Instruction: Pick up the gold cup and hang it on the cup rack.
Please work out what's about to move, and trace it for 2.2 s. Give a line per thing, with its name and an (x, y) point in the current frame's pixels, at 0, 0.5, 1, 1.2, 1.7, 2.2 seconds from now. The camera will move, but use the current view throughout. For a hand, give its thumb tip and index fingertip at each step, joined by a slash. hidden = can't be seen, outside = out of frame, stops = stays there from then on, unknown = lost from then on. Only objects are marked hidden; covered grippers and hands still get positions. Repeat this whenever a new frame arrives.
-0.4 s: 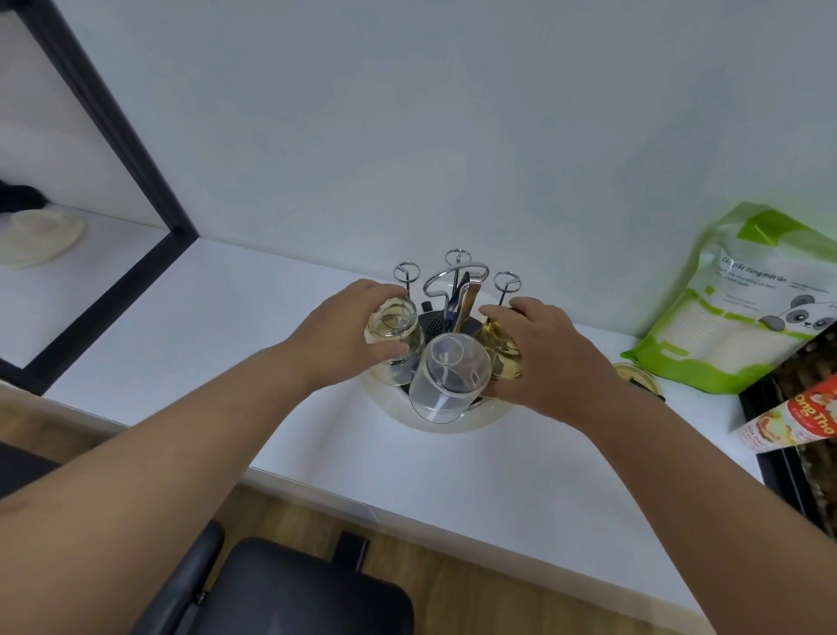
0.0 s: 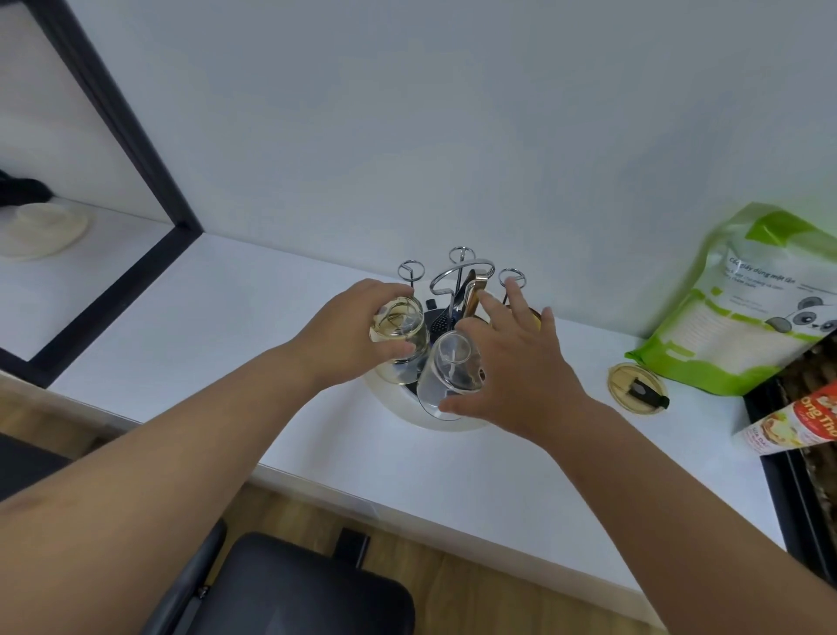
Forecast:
right hand: (437, 408)/(455, 331) (428, 391)/(443, 335) (430, 383)/(446, 309) (428, 383)/(447, 307) (425, 391)/(447, 311) (421, 392)/(447, 306)

